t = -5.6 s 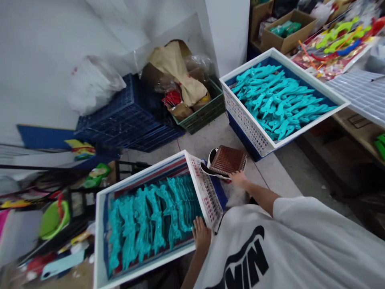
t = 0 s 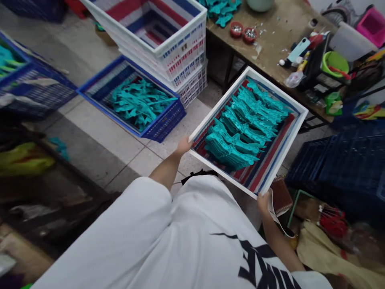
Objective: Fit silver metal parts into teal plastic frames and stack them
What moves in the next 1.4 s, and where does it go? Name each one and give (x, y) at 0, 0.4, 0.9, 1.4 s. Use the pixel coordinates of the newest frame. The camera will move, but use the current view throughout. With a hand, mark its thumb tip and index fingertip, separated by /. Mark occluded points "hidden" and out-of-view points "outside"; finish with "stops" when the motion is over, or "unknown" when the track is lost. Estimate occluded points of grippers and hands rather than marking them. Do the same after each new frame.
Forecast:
left hand: (196, 142)/(192, 139) (195, 144)/(193, 144) (197, 142)/(196, 144) (190, 153)/(187, 154)
right hand: (258, 188)/(260, 188) (258, 191)/(261, 193) (264, 188)/(266, 188) (254, 185)/(256, 179)

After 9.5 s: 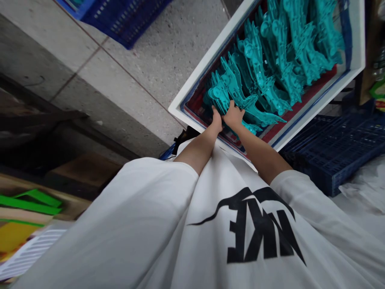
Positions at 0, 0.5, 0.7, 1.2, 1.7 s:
stack of teal plastic frames: (230, 108) (231, 108) (231, 109) (230, 112) (229, 117)
right hand: (224, 116)/(229, 104) (224, 117)/(228, 106) (224, 117)/(228, 107) (224, 116)/(229, 106) (237, 133)/(244, 124)

